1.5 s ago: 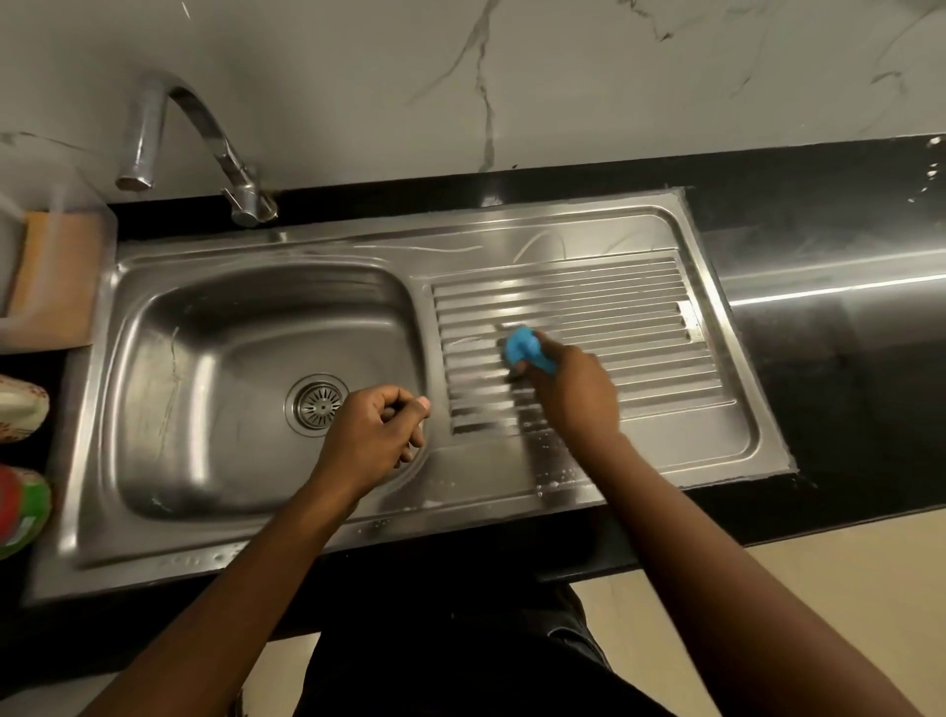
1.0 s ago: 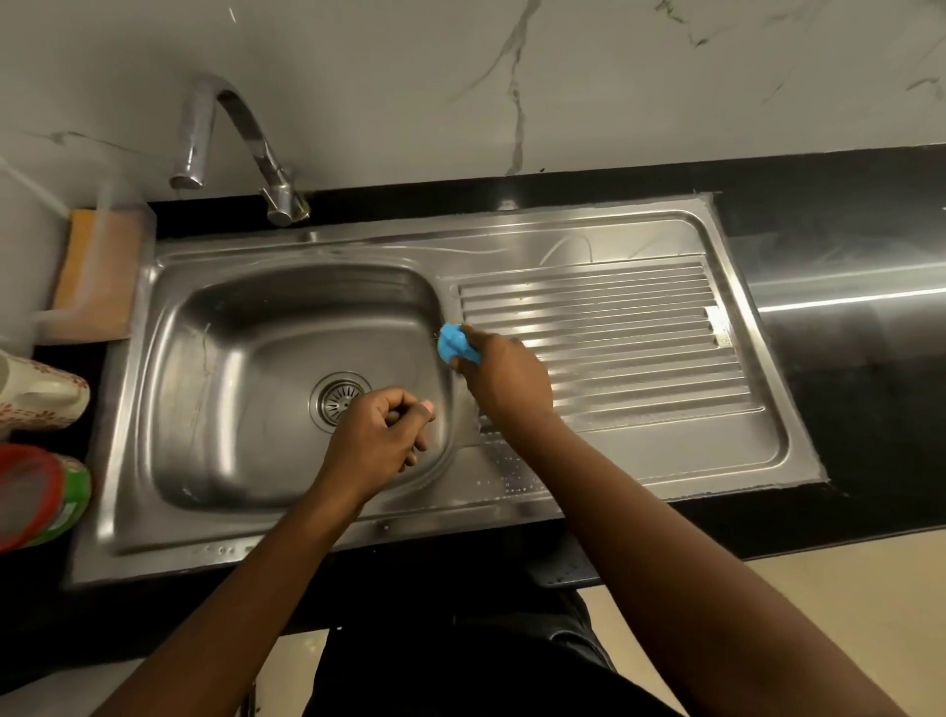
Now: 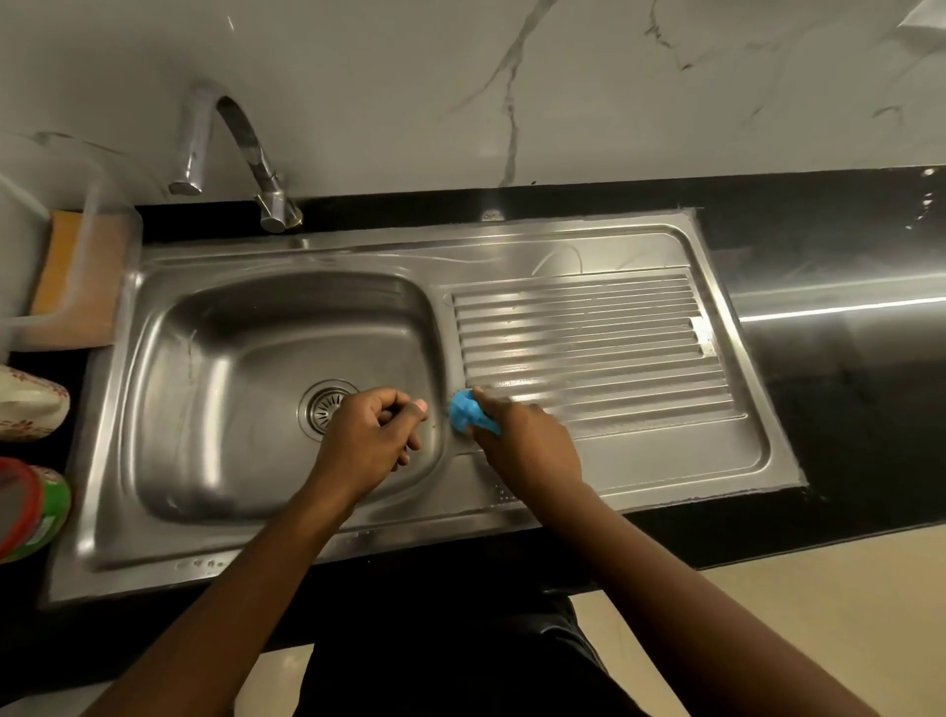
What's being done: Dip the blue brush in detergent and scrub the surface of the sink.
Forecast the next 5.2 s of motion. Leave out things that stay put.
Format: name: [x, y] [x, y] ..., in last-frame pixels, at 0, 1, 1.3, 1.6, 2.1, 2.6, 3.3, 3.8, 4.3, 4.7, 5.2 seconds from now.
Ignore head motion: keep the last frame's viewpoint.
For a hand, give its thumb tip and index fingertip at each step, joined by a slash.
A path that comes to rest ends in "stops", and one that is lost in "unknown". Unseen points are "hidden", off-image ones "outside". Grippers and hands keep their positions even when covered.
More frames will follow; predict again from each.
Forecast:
blue scrub brush: [469, 412] [540, 341] [578, 337] [688, 323] [555, 344] [678, 320] [672, 328] [481, 373] [423, 405] [164, 416] outside
left hand: [418, 399]/[421, 421] [460, 407]/[464, 427] [471, 396]/[474, 417] [489, 391]/[494, 411] [501, 386]/[505, 405] [506, 379]/[509, 399] [496, 383]/[500, 402] [459, 389]/[463, 409] [342, 427]/[351, 446] [169, 480]/[185, 500] [15, 564]/[41, 580]
right hand: [473, 423]/[473, 380] [537, 352]/[545, 333] [574, 347]/[583, 326] [685, 333]/[699, 322] [553, 351]/[569, 325] [672, 331]/[680, 324] [664, 339]/[673, 331] [480, 385]/[493, 350] [415, 416]/[429, 397] [165, 420]/[173, 402] outside

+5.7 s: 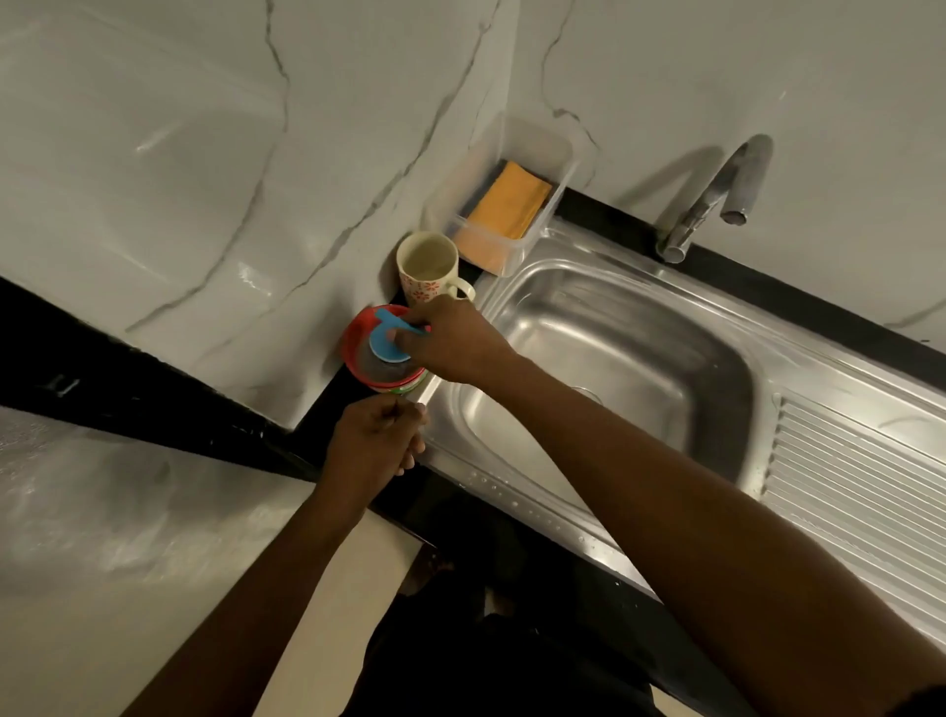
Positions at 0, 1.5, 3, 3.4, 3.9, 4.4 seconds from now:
blue scrub brush: [392, 337] outside outside [880, 424] outside outside
left hand: [422, 408]/[425, 427] [759, 474]/[750, 494] [793, 489]/[781, 508] [804, 491]/[792, 511] [810, 494]/[802, 513] [835, 497]/[831, 516]
right hand: [398, 331]/[407, 332] outside outside [874, 433]/[874, 426] [943, 465]/[938, 464] outside

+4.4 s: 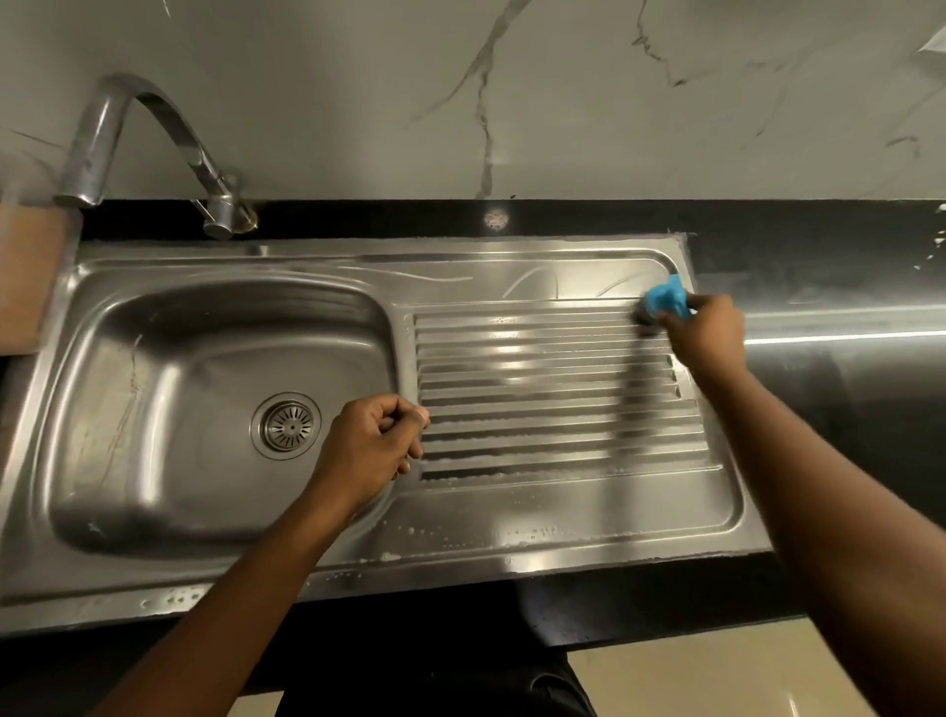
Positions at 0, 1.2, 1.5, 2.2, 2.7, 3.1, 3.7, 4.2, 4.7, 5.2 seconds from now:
blue scrub brush: [664, 302] [508, 349] [681, 339] [675, 356] [448, 379] [563, 345] [467, 324] [675, 329] [698, 359] [661, 258]
left hand: [422, 409]/[427, 428] [489, 410]/[492, 431] [487, 415]/[488, 437] [460, 418]/[463, 438] [437, 418]/[443, 435] [429, 422]/[435, 439] [410, 424]/[416, 441] [486, 404]/[490, 422] [532, 400]/[534, 417] [521, 380]/[526, 396]
right hand: [657, 312]/[672, 306] [507, 363]/[519, 333] [683, 357]/[691, 344] [672, 374]/[683, 359] [456, 393]/[463, 351] [562, 359]/[574, 339] [472, 335]/[482, 302] [673, 343]/[686, 328] [692, 374]/[709, 361] [658, 267]/[673, 255]

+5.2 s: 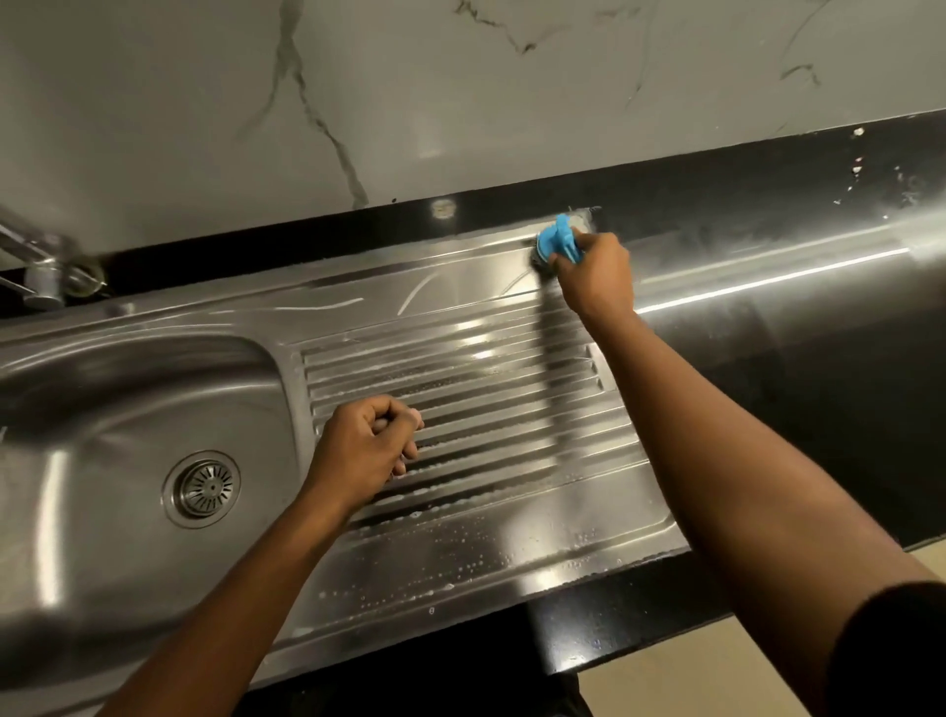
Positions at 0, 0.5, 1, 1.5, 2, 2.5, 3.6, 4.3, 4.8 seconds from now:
blue scrub brush: [557, 242] [561, 251] [538, 268] [393, 282] [457, 259] [554, 240] [429, 302] [302, 341] outside
left hand: [412, 411]/[420, 428] [409, 408]/[416, 425] [401, 412]/[407, 428] [382, 408]/[390, 426] [390, 406]/[397, 425] [384, 408]/[391, 428] [331, 444]/[340, 463] [126, 525]/[141, 551] outside
right hand: [554, 254]/[571, 237] [554, 266]/[568, 252] [535, 282]/[549, 267] [395, 296]/[406, 265] [449, 270]/[458, 262] [549, 256]/[561, 244] [429, 316]/[444, 293] [294, 354]/[317, 349] outside

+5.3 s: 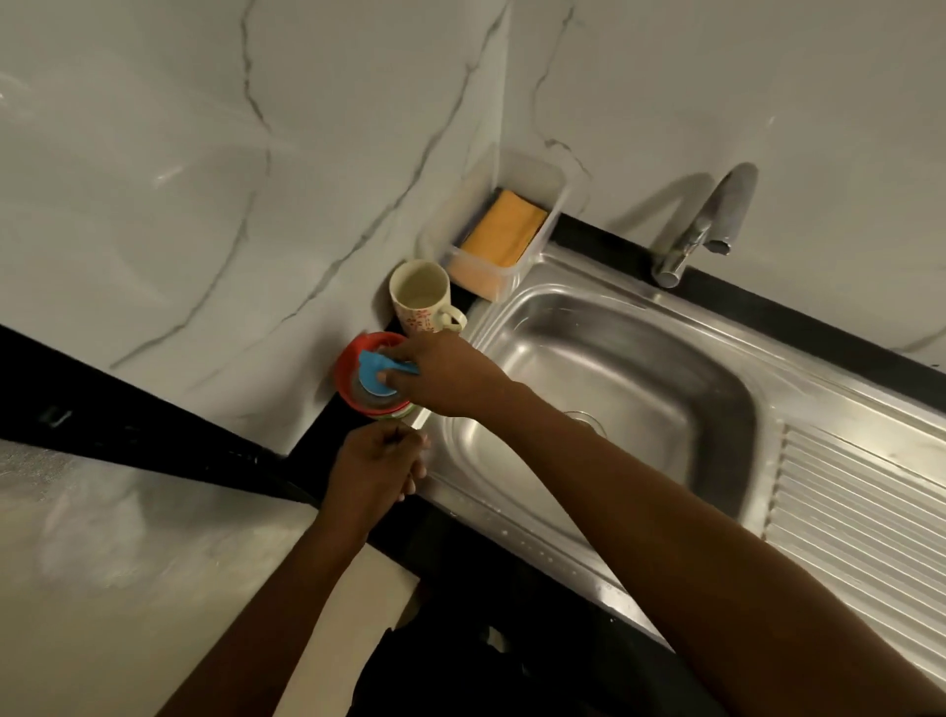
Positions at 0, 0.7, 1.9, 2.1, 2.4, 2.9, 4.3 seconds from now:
blue scrub brush: [380, 371] [522, 354] [937, 429] [835, 389] [933, 449] [920, 435] outside
left hand: [422, 436]/[425, 455] [497, 429]/[499, 447] [679, 444]/[676, 462] [702, 452]/[699, 471] [718, 453]/[711, 471] [718, 465]/[713, 483] [785, 489]/[780, 509]
right hand: [385, 367]/[386, 351] [540, 351]/[531, 348] [931, 438]/outside [822, 395]/[830, 393] [926, 459]/[943, 456] [913, 444]/[925, 444] outside

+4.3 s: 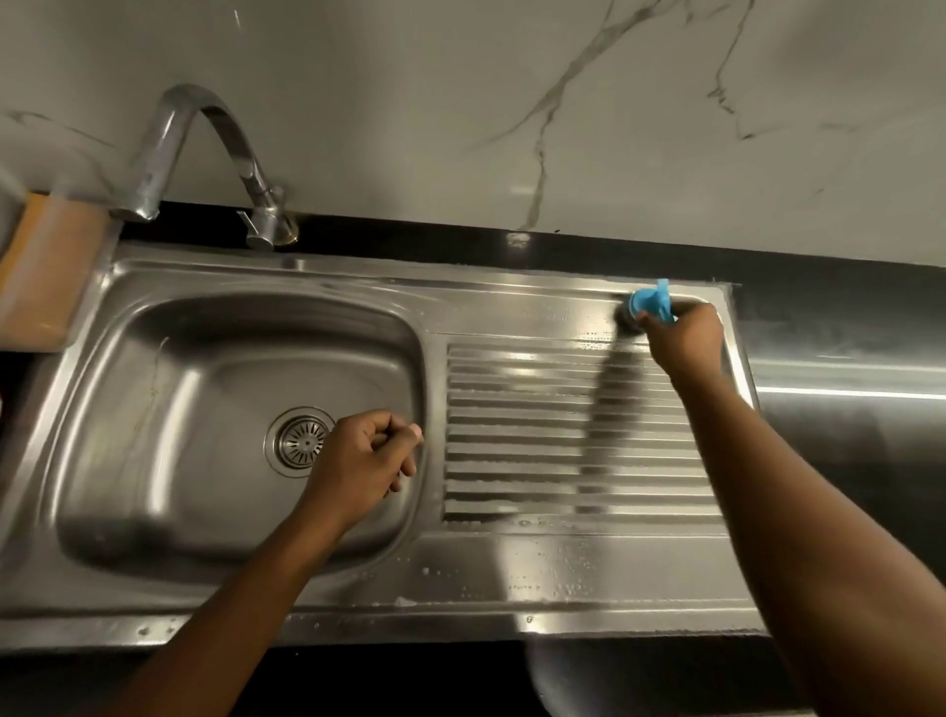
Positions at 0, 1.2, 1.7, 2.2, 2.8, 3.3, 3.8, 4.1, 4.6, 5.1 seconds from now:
blue scrub brush: [650, 303] [378, 285] [393, 290] [305, 285] [445, 328] [232, 285] [297, 290] [150, 274] [169, 272] [248, 279]
left hand: [413, 427]/[415, 449] [281, 438]/[284, 462] [246, 434]/[245, 450] [234, 423]/[235, 443] [243, 428]/[246, 446] [179, 442]/[182, 461] [163, 441]/[163, 460] [147, 438]/[148, 457] [119, 442]/[123, 460] [148, 436]/[150, 455]
right hand: [642, 315]/[657, 310] [374, 295]/[395, 277] [388, 300]/[403, 292] [303, 300]/[326, 274] [434, 339]/[458, 326] [237, 299]/[252, 259] [301, 305]/[321, 267] [153, 284]/[169, 246] [173, 283]/[191, 245] [253, 290]/[273, 255]

